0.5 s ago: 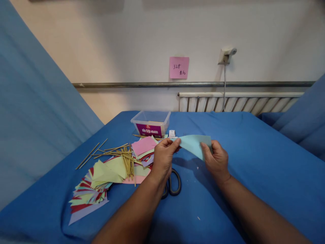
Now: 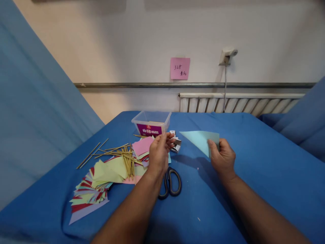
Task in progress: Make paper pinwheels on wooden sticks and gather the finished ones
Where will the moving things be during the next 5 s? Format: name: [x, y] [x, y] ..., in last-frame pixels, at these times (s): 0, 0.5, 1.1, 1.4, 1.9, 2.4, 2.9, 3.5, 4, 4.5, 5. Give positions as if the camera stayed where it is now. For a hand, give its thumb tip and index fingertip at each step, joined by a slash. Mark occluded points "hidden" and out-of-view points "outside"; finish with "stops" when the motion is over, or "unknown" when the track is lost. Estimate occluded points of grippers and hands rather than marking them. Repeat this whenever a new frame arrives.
light blue paper triangle: [203, 141] [194, 145] [198, 143] [196, 145] [190, 152] [193, 143] [189, 141] [191, 143] [187, 143] [191, 137] [193, 135]
left hand: [168, 132]/[171, 135] [190, 145]/[185, 151] [175, 135]/[177, 139] [183, 141]/[181, 142] [190, 148]/[183, 156] [183, 142]/[178, 153] [178, 140]/[175, 148] [183, 141]/[178, 150] [180, 140]/[173, 150] [177, 136]/[171, 133] [189, 145]/[186, 145]
right hand: [210, 142]/[213, 148] [202, 146]/[203, 151] [205, 143]/[207, 148] [202, 144]/[204, 150] [197, 149]/[198, 145] [190, 152]/[189, 153] [214, 137]/[214, 144] [194, 147]/[196, 153] [213, 135]/[214, 137] [196, 147]/[199, 152] [196, 144]/[197, 150]

